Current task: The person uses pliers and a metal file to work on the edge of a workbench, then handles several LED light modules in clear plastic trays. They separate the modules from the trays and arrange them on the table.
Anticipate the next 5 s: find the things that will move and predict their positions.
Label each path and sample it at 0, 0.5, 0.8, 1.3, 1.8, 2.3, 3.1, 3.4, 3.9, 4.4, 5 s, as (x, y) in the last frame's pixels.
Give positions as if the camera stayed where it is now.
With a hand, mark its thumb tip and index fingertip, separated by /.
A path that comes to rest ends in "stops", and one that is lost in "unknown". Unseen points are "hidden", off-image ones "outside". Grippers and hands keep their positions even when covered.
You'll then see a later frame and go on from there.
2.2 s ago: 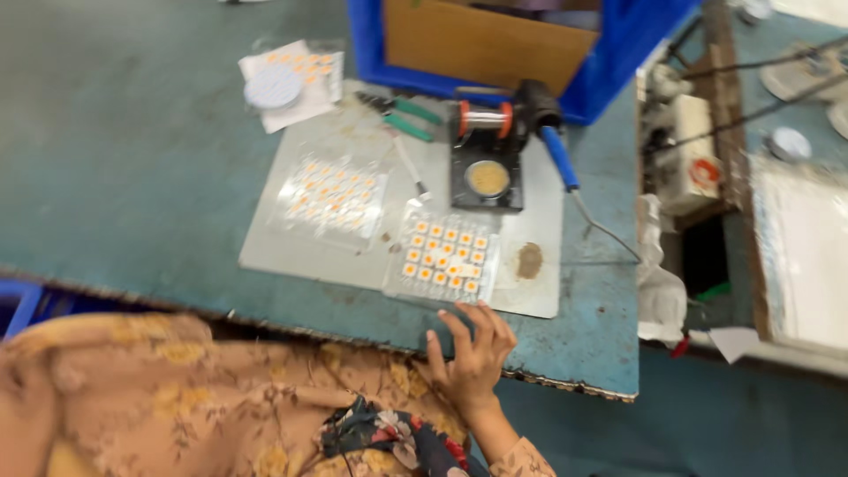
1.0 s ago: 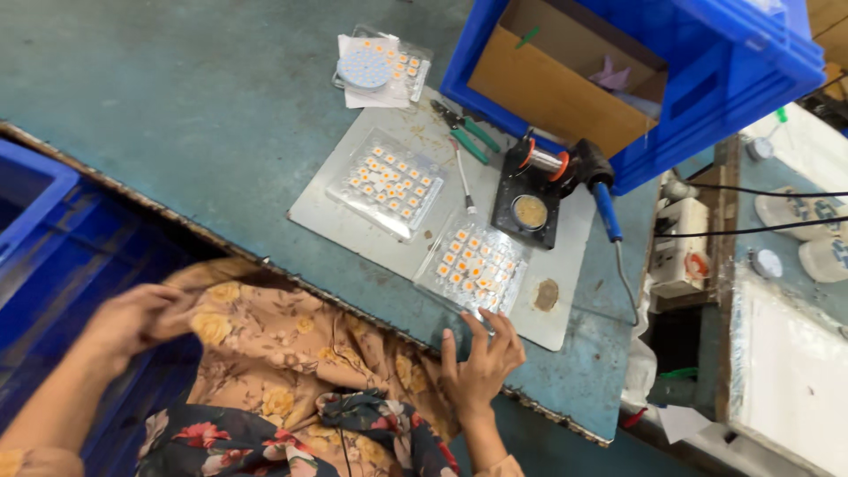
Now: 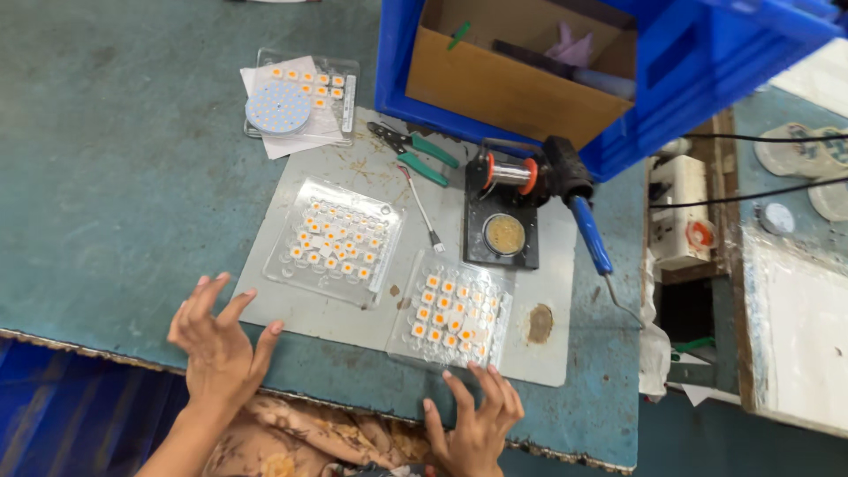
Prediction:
metal file with pale handle: (567, 70) (567, 70) (567, 70) (567, 70) (549, 80) (625, 121) (592, 167) (636, 234) outside outside outside
soldering iron with blue handle: (579, 207) (579, 207) (579, 207) (579, 207) (579, 207) (579, 207) (563, 201) (580, 210) (633, 428) (737, 476) outside
left hand: (284, 322)/(253, 290) (279, 317)/(256, 291) (261, 309)/(245, 293) (270, 326)/(260, 299) (290, 328)/(283, 301) (259, 319)/(246, 293) (260, 329)/(250, 307) (253, 323)/(240, 305) (387, 447)/(393, 424) (436, 474)/(442, 455) outside
right hand: (430, 399)/(450, 376) (425, 384)/(449, 361) (415, 376)/(446, 348) (569, 75)/(582, 78) (590, 93)/(597, 84) (640, 180)/(675, 171) (572, 234)/(576, 236) (607, 265)/(607, 254) outside/(634, 456) outside outside

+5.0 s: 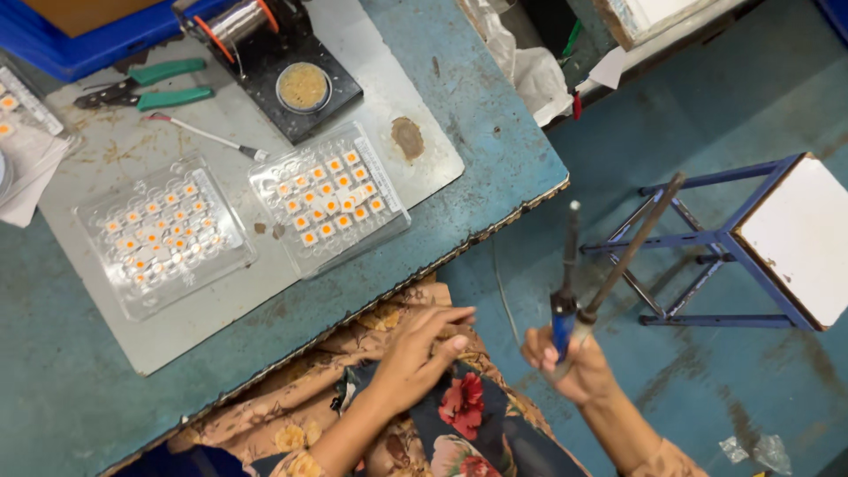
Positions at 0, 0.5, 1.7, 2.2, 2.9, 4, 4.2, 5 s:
metal file with pale handle: (619, 269) (545, 284) (547, 257) (527, 270) (487, 211) (514, 266) (481, 223) (472, 205)
soldering iron with blue handle: (564, 302) (506, 308) (481, 264) stops
left hand: (462, 341)/(468, 312) (501, 355)/(518, 336) (493, 274)/(488, 276) (496, 281)/(485, 295) stops
right hand: (578, 345)/(557, 344) (517, 347)/(499, 339) (560, 303)/(561, 283) (568, 336)/(571, 304) (532, 265)/(533, 238) (558, 331)/(559, 303) (523, 278)/(525, 253) (523, 256)/(527, 231)

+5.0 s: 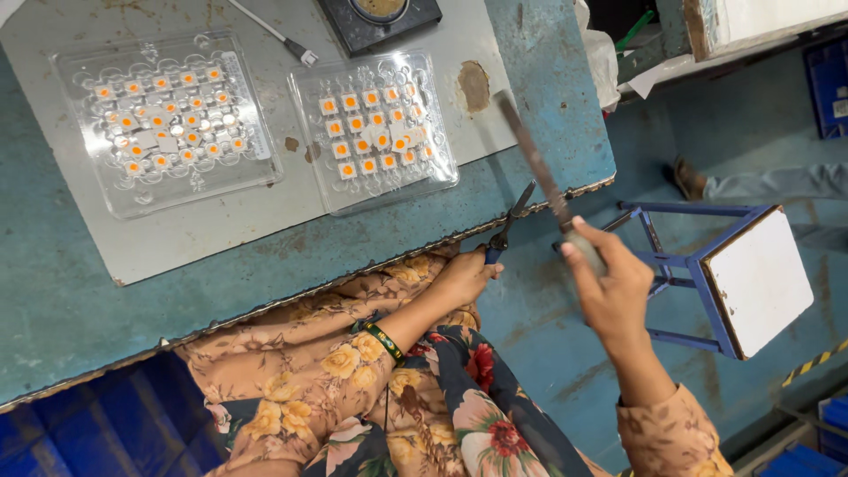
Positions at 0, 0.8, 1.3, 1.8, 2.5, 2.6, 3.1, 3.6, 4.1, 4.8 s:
metal file with pale handle: (546, 184) (585, 254) (551, 220) (571, 265) (585, 243) (585, 264) (543, 190) (579, 258) (553, 248) (544, 199)
right hand: (569, 250)/(583, 226) (618, 309)/(600, 289) (585, 259)/(571, 242) (592, 318)/(592, 294) (610, 307)/(611, 280) (609, 330)/(610, 303) (563, 250)/(567, 226) (596, 327)/(604, 301) (562, 310)/(572, 290) (569, 258)/(573, 233)

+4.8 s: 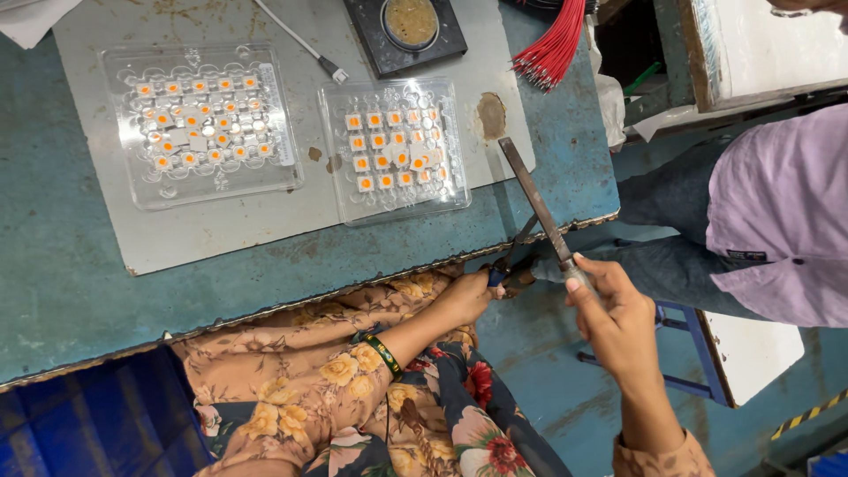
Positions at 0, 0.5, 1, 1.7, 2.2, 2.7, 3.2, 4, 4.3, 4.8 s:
metal file with pale handle: (549, 225) (609, 265) (605, 278) (590, 274) (593, 275) (563, 286) (576, 216) (542, 228) (567, 265) (568, 219)
right hand: (571, 283)/(575, 259) (656, 306)/(639, 283) (649, 307)/(628, 292) (593, 331)/(611, 312) (591, 343)/(609, 323) (572, 338)/(586, 328) (582, 277)/(597, 260) (543, 285)/(556, 272) (556, 320)/(571, 307) (573, 283)/(580, 261)

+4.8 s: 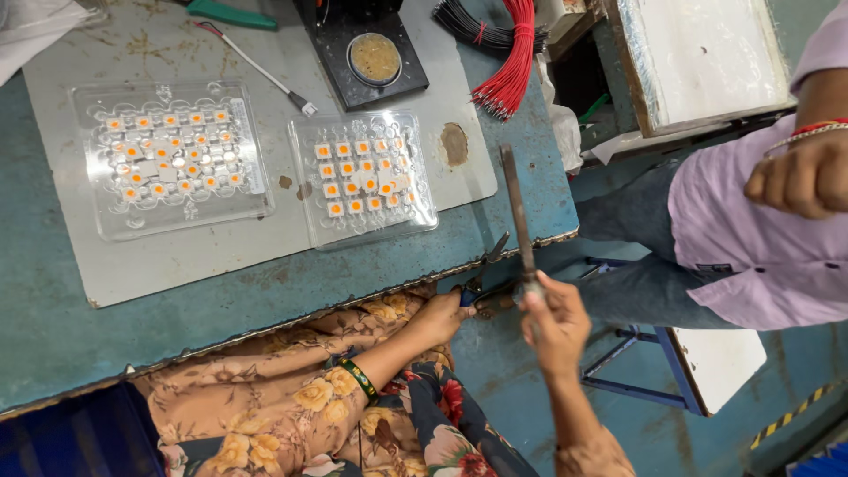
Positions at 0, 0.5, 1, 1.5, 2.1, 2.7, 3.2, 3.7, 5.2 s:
metal file with pale handle: (523, 238) (545, 295) (551, 268) (519, 232) (516, 187) (500, 159) stops
soldering iron with blue handle: (470, 289) (470, 288) (470, 287) (471, 286) (474, 316) (453, 291) (458, 276) (633, 225) outside
left hand: (473, 310)/(461, 309) (474, 309)/(460, 308) (475, 308)/(464, 306) (475, 310)/(463, 307) (487, 347)/(487, 350) (492, 315)/(491, 313) (499, 306)/(506, 286) (488, 343)/(494, 325) (106, 247)/(100, 200)
right hand: (532, 298)/(538, 277) (579, 342)/(573, 320) (583, 314)/(577, 297) (543, 283)/(542, 262) (545, 229)/(555, 210) (522, 288)/(520, 272) (500, 314)/(486, 295) (662, 266)/(673, 250) (533, 28)/(542, 7)

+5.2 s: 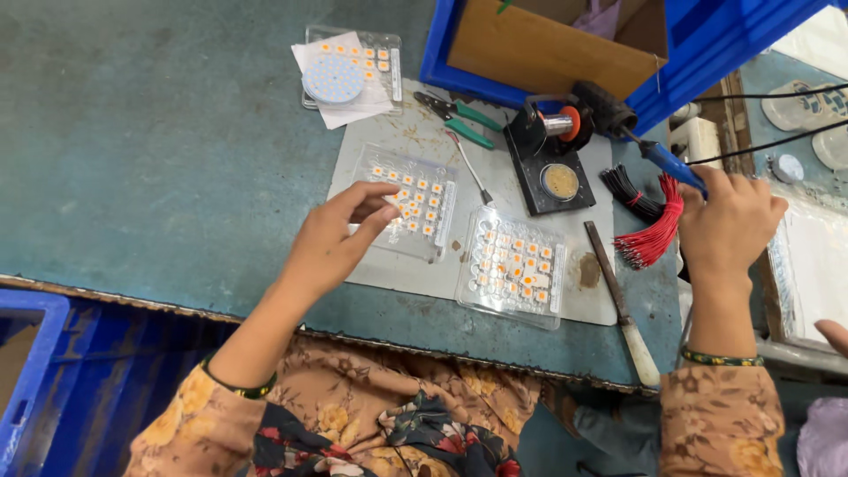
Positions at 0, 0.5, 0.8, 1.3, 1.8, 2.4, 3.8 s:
soldering iron with blue handle: (652, 151) (635, 131) (629, 138) (611, 138) stops
left hand: (388, 220)/(392, 198) (373, 178)/(359, 135) (406, 104)/(375, 65) (395, 110)/(366, 93) (293, 280)/(276, 255) (278, 284)/(262, 262) (318, 203)/(297, 163)
right hand: (682, 195)/(693, 184) (653, 171)/(668, 159) (635, 181)/(660, 161) (563, 289)/(583, 269) (478, 347)/(478, 332) (460, 345)/(460, 336) (363, 269)/(395, 218)

